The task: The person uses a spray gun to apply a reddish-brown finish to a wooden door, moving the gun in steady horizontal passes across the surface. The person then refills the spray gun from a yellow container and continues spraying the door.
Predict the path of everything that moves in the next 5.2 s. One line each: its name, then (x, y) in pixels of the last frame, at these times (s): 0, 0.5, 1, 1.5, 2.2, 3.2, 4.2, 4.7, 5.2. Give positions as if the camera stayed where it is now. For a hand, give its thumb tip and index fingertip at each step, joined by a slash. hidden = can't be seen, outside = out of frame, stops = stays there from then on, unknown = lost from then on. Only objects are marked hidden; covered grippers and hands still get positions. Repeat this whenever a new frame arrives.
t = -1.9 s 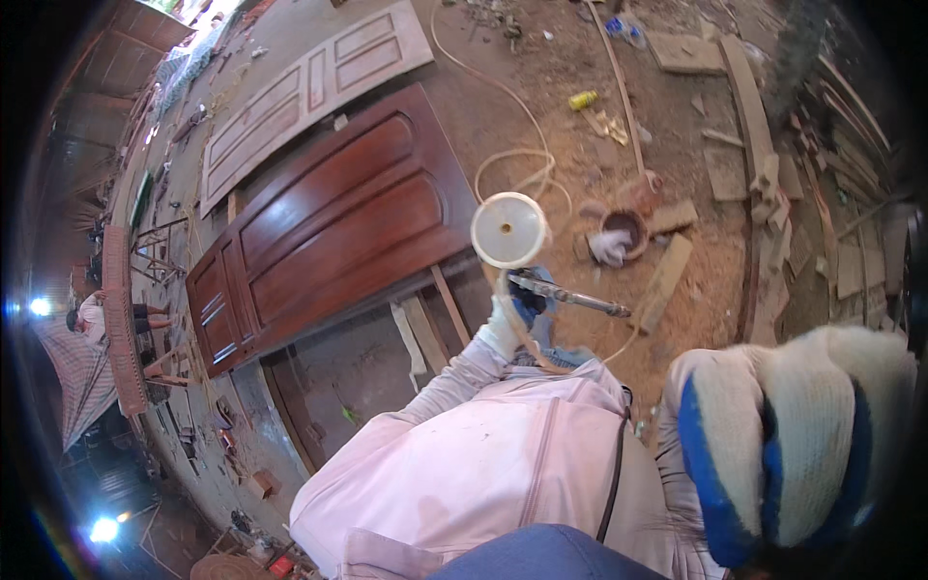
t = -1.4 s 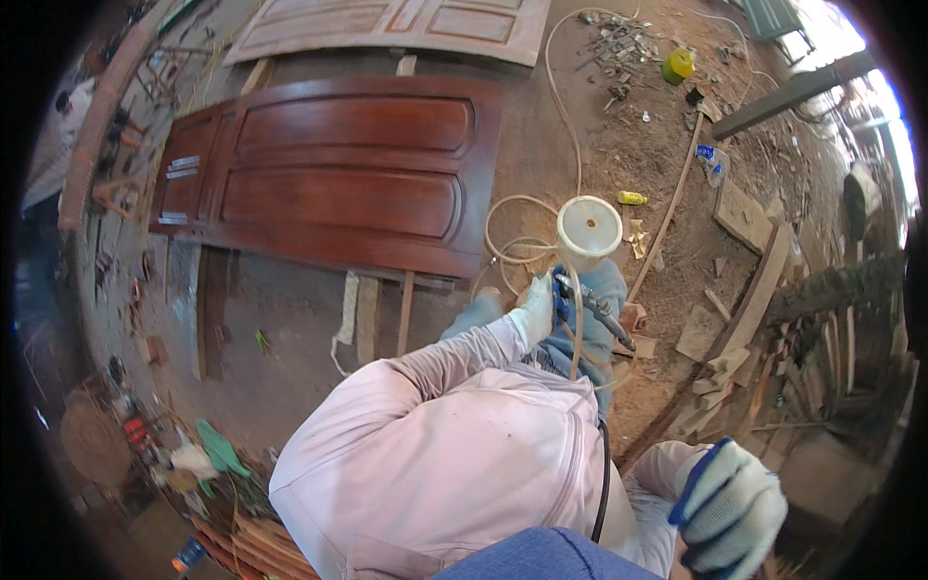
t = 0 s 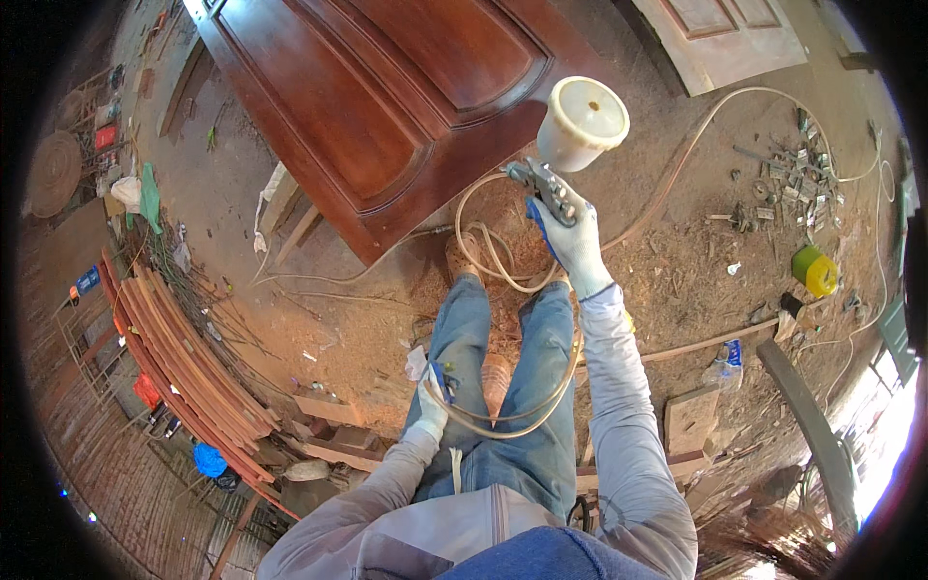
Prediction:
spray gun with white cup: (563, 157) (641, 110) (523, 196) (442, 237) (482, 273) (735, 143) outside outside outside
beige air hose: (519, 431) (516, 390) (509, 460) (459, 481) (491, 496) (671, 445) (849, 197) (811, 66) (842, 65)
left hand: (425, 365)/(436, 363) (433, 381)/(437, 377) (432, 380)/(446, 382) (434, 383)/(442, 375) (456, 374)/(460, 373) (653, 414)/(652, 405) (805, 184)/(797, 184) (791, 80)/(783, 73) (795, 63)/(788, 67)
right hand: (536, 202)/(544, 170) (604, 134)/(618, 117) (495, 237)/(504, 208) (420, 276)/(425, 248) (466, 310)/(471, 287) (708, 176)/(716, 152) outside outside outside

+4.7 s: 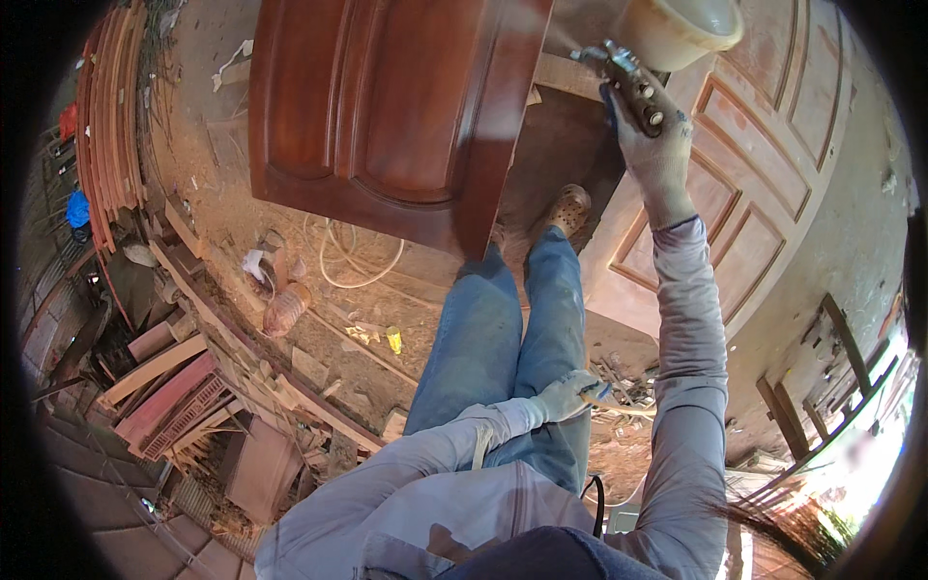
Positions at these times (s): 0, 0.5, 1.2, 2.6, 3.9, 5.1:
spray gun with white cup: (650, 54) (603, 231) outside hidden hidden hidden
beige air hose: (624, 410) (657, 438) (709, 346) (822, 81) (820, 21) hidden
left hand: (594, 395)/(599, 385) (627, 389)/(625, 380) (662, 309)/(659, 304) (786, 53)/(781, 65) outside unknown
right hand: (612, 88)/(625, 64) (600, 277)/(599, 242) outside unknown

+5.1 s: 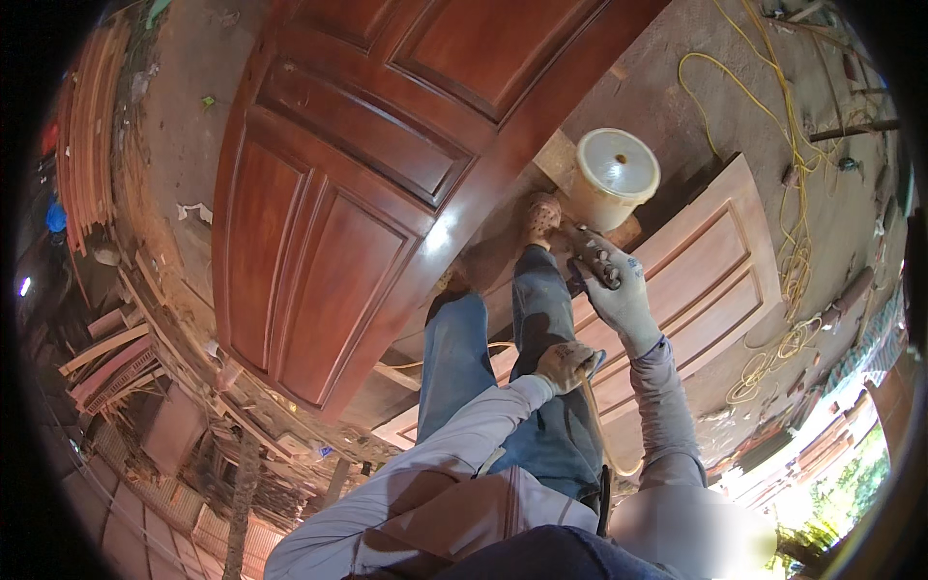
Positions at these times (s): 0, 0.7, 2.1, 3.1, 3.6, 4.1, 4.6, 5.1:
spray gun with white cup: (600, 215) (748, 56) (528, 52) outside outside outside outside (261, 13)
beige air hose: (600, 435) (652, 376) (639, 362) (645, 296) (649, 282) (637, 126) (504, 73) (548, 174)
left hand: (596, 359)/(590, 361) (614, 343)/(605, 348) (611, 334)/(600, 339) (610, 281)/(606, 284) (609, 269)/(604, 269) (612, 242)/(608, 253) (605, 248)/(600, 258) (561, 344)/(556, 333)
right hand: (583, 256)/(589, 231) (714, 71)/(724, 59) (519, 97)/(521, 80) outside outside outside (279, 17)/(283, 13) (256, 41)/(265, 33)

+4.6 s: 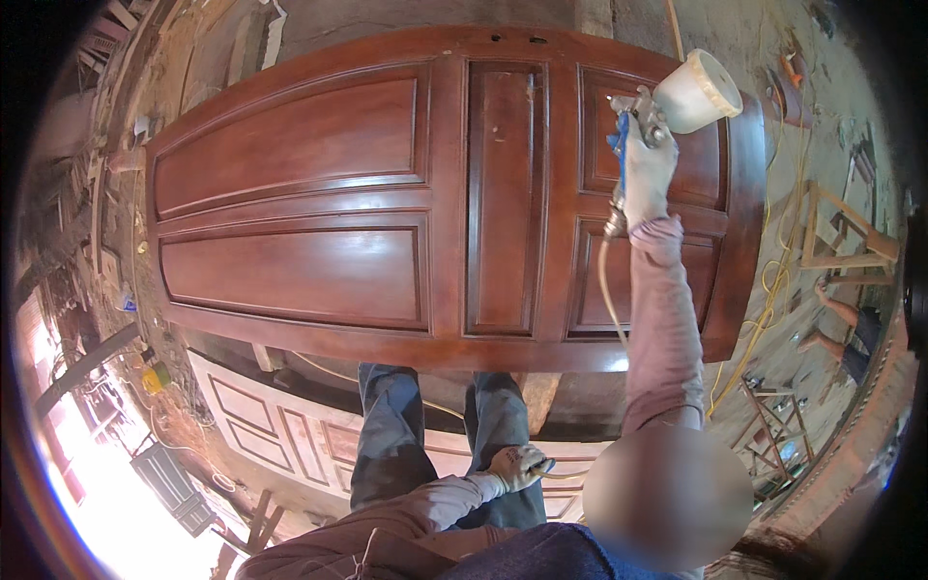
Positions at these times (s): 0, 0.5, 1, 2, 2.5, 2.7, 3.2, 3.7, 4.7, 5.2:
spray gun with white cup: (663, 110) (641, 97) (321, 72) (222, 108) (131, 188) (151, 207) (256, 210) (424, 272) (168, 254) (376, 337)
beige air hose: (609, 307) (576, 414) (433, 372) (298, 306) (226, 321) (235, 334) (314, 402) (347, 448) (244, 453) (329, 486)
left hand: (550, 464)/(540, 465) (481, 498)/(482, 489) (407, 492)/(412, 483) (295, 460)/(306, 446) (218, 397)/(231, 390) (228, 421)/(244, 415) (294, 499)/(300, 490) (306, 505)/(306, 495) (241, 460)/(246, 458) (290, 503)/(291, 499)
right hand: (630, 112)/(630, 108) (597, 88)/(602, 90) (303, 89)/(303, 91) (217, 122)/(223, 120) (131, 195)/(132, 195) (150, 221)/(152, 209) (254, 225)/(259, 218) (397, 270)/(411, 262) (165, 268)/(166, 264) (356, 309)/(364, 305)

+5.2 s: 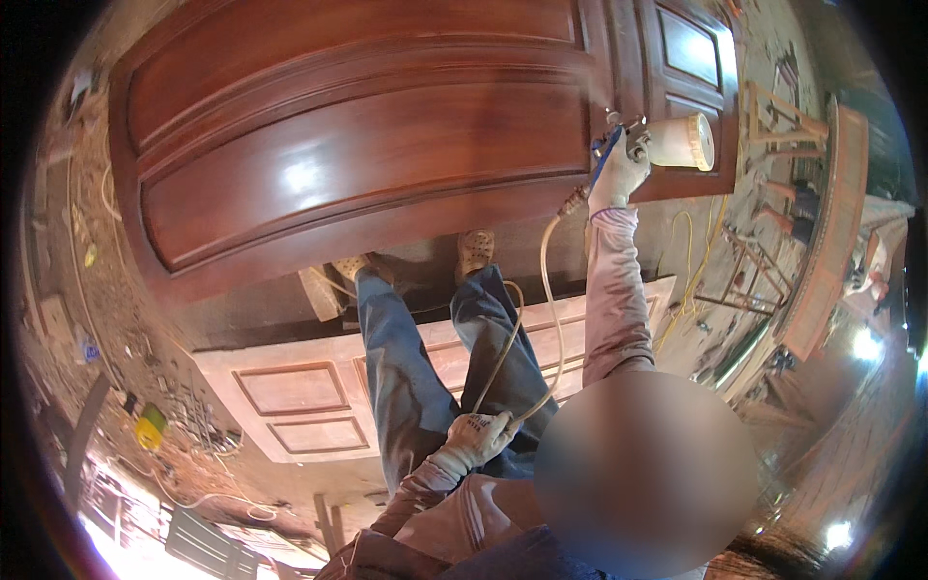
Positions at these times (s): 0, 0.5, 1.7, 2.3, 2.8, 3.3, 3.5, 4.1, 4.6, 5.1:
spray gun with white cup: (648, 142) (633, 250) (544, 227) (571, 240) (241, 255) (192, 248) (193, 267) (505, 200) (590, 431) (163, 235)
beige air hose: (560, 362) (540, 391) (549, 443) (530, 459) (362, 356) (472, 396) (461, 401) (557, 396) (644, 384) (616, 322)
left hand: (514, 425)/(503, 423) (498, 434)/(487, 429) (503, 429)/(493, 426) (478, 432)/(472, 422) (448, 428)/(444, 422) (456, 403)/(454, 402) (451, 401)/(447, 402) (470, 399)/(442, 343) (528, 398)/(539, 366) (143, 261)/(189, 202)
right hand: (616, 126)/(615, 125) (617, 228)/(620, 228) (516, 258)/(519, 243) (531, 252)/(535, 243) (240, 288)/(237, 268) (206, 290)/(200, 274) (204, 305)/(193, 285) (472, 277)/(480, 232) (624, 493)/(648, 469) unknown

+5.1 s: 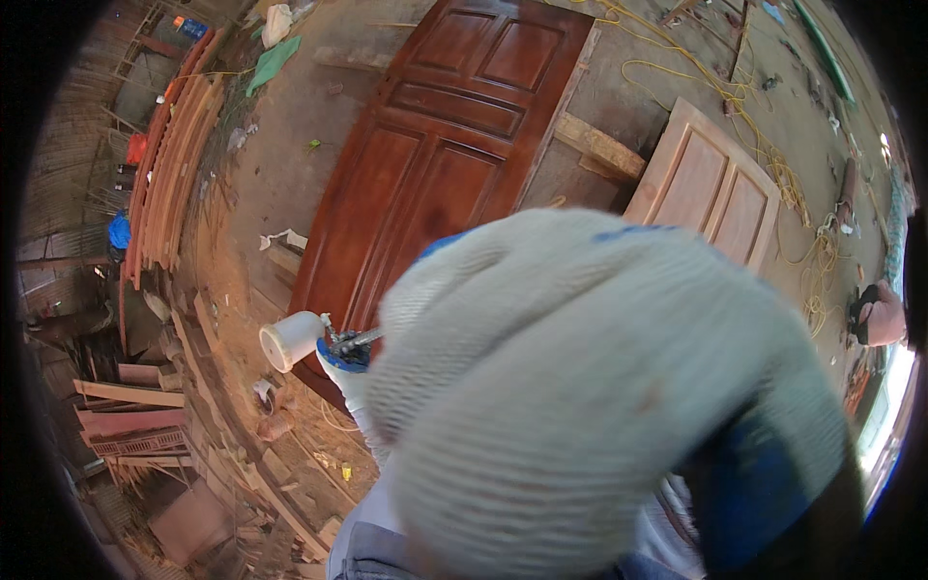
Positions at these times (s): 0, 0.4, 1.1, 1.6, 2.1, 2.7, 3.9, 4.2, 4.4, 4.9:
spray gun with white cup: (322, 336) (339, 314) (354, 293) (347, 301) (336, 328) (406, 295) (459, 18) (419, 45) (411, 72) (395, 64)
beige air hose: (557, 202) (522, 292) (511, 314) (510, 329) (415, 422) (442, 414) (597, 121) (597, 104) (574, 88) (553, 77)
left hand: (317, 341)/(326, 328) (333, 322)/(349, 315) (344, 303)/(355, 302) (345, 307)/(347, 304) (328, 337)/(328, 326) (391, 304)/(391, 294) (584, 169)/(585, 169) (595, 162)/(593, 175) (580, 123)/(580, 135) (562, 104)/(564, 115)

